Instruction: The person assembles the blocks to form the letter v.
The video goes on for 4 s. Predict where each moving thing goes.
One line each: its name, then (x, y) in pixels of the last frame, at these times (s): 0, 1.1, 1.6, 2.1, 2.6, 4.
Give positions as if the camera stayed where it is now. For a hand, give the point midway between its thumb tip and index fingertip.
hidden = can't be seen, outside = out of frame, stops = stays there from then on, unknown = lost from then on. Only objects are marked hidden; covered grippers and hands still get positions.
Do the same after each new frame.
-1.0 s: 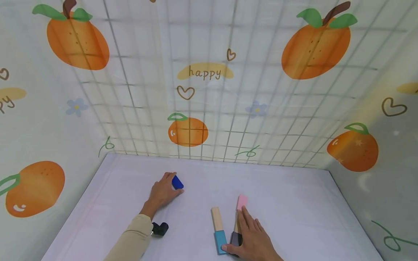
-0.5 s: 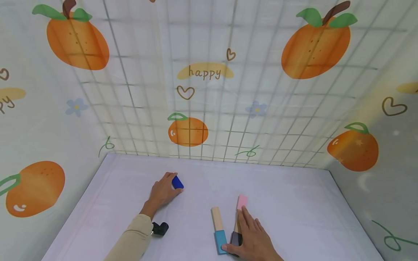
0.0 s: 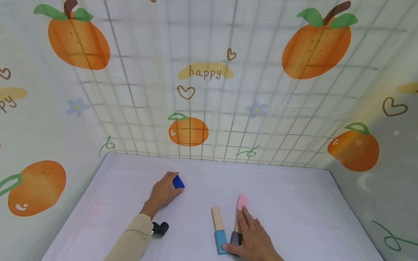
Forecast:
dark blue block: (178, 183) (188, 181) (191, 181) (198, 183) (204, 186) (214, 195)
left hand: (195, 179) (204, 177) (208, 177) (215, 180) (221, 183) (230, 192)

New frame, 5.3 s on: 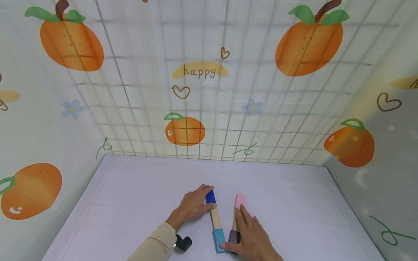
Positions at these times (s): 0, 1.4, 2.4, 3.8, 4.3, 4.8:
left hand: (227, 193) (234, 211) unknown

